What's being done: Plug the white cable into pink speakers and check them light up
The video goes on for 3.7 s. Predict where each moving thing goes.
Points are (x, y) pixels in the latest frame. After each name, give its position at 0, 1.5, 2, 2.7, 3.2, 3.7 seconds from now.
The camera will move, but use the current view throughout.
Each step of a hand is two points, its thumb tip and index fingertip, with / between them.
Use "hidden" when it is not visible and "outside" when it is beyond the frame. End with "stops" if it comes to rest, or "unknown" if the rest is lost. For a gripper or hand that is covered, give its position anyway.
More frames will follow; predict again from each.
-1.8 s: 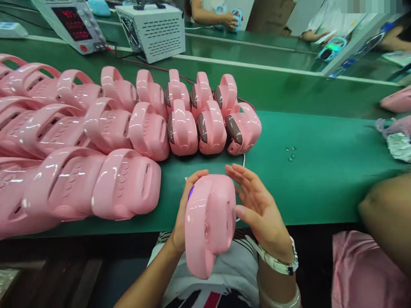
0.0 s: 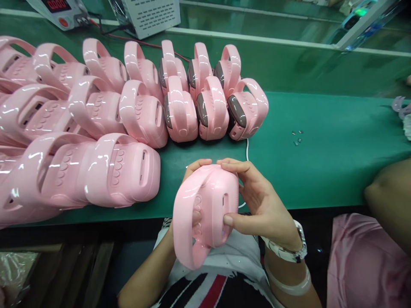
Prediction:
pink speaker with handle: (205, 214) (207, 198) (211, 196) stops
left hand: (210, 212)/(208, 166) (213, 196)/(189, 160) (222, 202)/(194, 156) stops
right hand: (219, 222)/(222, 169) (303, 144)/(304, 144) (301, 144)/(304, 146) stops

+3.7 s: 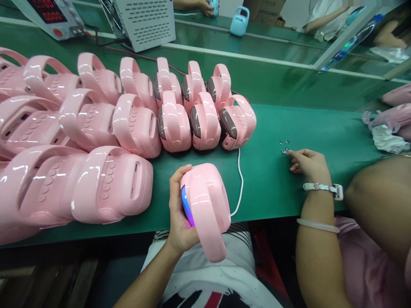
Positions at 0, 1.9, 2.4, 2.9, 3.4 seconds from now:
pink speaker with handle: (205, 209) (199, 228) (200, 216) (201, 205) (201, 196)
left hand: (217, 215)/(190, 169) (203, 240)/(189, 186) unknown

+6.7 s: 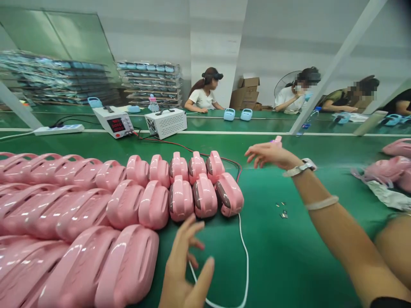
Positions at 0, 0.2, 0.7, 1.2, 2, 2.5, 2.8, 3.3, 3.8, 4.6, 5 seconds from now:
pink speaker with handle: (229, 195) (229, 195) (234, 226) (243, 229) (235, 248) outside outside outside outside outside outside
pink speaker with handle: (205, 197) (206, 191) (209, 221) (208, 219) (201, 232) stops
white cable: (247, 278) (247, 278) (247, 278) outside (314, 262) (298, 245) (271, 263) stops
small memory card: hidden hidden hidden hidden hidden hidden hidden (289, 201) outside outside outside
left hand: (216, 246)/(204, 215) (221, 209)/(214, 190) (234, 246)/(224, 229) (238, 245)/(222, 219) (246, 246)/(238, 242) outside outside outside/(215, 298) outside/(198, 291) outside/(209, 306) outside/(215, 306)
right hand: (249, 147)/(249, 155) (223, 188)/(241, 193) (231, 220)/(241, 233) (230, 307)/(229, 294) (300, 215)/(294, 210) (287, 230)/(298, 216) (275, 222)/(268, 211) (294, 204)/(290, 204) outside outside/(244, 307) outside/(247, 305)

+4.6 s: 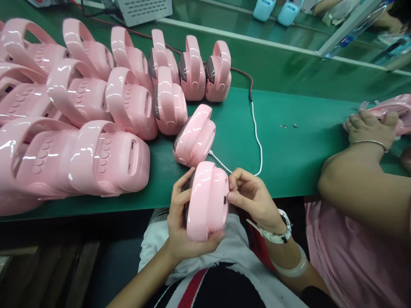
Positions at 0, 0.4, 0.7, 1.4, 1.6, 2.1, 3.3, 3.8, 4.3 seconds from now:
pink speaker with handle: (207, 202) (212, 202) (218, 203) (217, 205) (216, 206) stops
small memory card: (283, 127) (283, 127) (283, 127) (282, 124) (281, 126) (218, 132) (208, 140) hidden hidden
left hand: (228, 233)/(202, 190) (230, 231)/(208, 190) (234, 225)/(218, 195) (229, 225)/(219, 202) (228, 229)/(219, 204) (216, 229)/(214, 204) (216, 231)/(216, 204) (189, 229)/(180, 182) (188, 153)/(183, 128)
right hand: (222, 197)/(233, 192) (227, 203)/(235, 190) (232, 208)/(249, 195) (281, 125)/(282, 123) (279, 126)/(281, 126) (220, 131)/(222, 129) (203, 148)/(209, 126) (207, 144)/(204, 124) (205, 143)/(203, 124)

